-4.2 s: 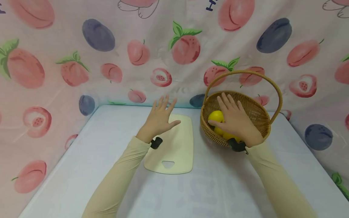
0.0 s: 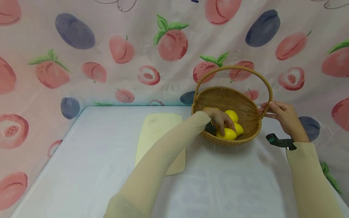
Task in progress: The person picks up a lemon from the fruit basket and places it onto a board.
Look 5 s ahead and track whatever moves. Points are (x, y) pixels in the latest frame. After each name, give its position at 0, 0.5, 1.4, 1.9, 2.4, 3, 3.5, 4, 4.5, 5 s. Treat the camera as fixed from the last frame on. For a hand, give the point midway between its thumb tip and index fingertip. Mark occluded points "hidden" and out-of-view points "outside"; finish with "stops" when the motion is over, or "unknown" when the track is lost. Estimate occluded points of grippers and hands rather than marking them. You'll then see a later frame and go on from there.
yellow lemon: (227, 134) (229, 135) (226, 134) (228, 135) (230, 130) (232, 118) (228, 109) (225, 103) (211, 100) (178, 102)
left hand: (231, 134) (231, 134) (231, 131) (232, 135) (233, 129) (233, 118) (230, 108) (226, 101) (211, 98) (179, 101)

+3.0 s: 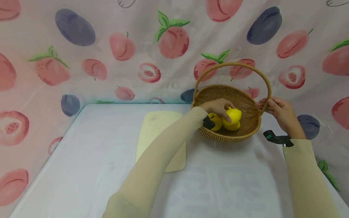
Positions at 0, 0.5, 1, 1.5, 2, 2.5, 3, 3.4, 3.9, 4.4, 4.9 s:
yellow lemon: (232, 116) (229, 107) (225, 101) (212, 98) (178, 100) (160, 105) (169, 112) (173, 114) stops
left hand: (234, 116) (230, 106) (227, 99) (212, 96) (180, 99) (161, 104) (171, 109) (176, 112) stops

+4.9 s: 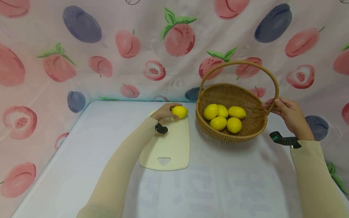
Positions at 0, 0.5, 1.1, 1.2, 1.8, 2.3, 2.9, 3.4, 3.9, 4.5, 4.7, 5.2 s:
left hand: (181, 112) (182, 113) (182, 112) (182, 112) (181, 114) (182, 114) (179, 102) (184, 95) (205, 100) (223, 100) (224, 101) (223, 103)

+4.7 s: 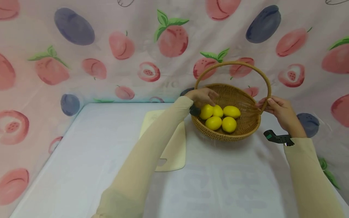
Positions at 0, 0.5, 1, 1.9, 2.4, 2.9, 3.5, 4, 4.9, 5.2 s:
yellow lemon: (206, 111) (206, 111) (207, 112) (212, 122) (212, 123) (212, 123) (217, 116) (219, 111) (223, 99) (222, 96)
left hand: (218, 101) (217, 103) (214, 108) (217, 119) (217, 122) (214, 121) (216, 115) (220, 111) (223, 100) (223, 95)

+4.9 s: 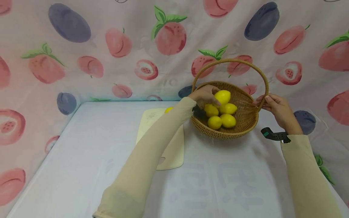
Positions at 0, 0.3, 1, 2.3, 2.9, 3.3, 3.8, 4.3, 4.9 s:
yellow lemon: (221, 97) (221, 94) (211, 89) (157, 106) (149, 112) (153, 113) stops
left hand: (222, 98) (221, 94) (213, 89) (160, 106) (152, 111) (155, 113) stops

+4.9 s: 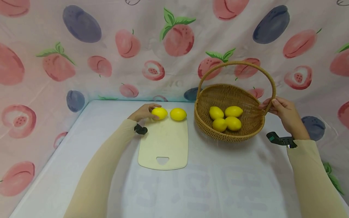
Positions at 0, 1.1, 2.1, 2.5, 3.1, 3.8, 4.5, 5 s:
left hand: (161, 112) (161, 114) (162, 112) (161, 112) (162, 110) (170, 96) (203, 98) (228, 100)

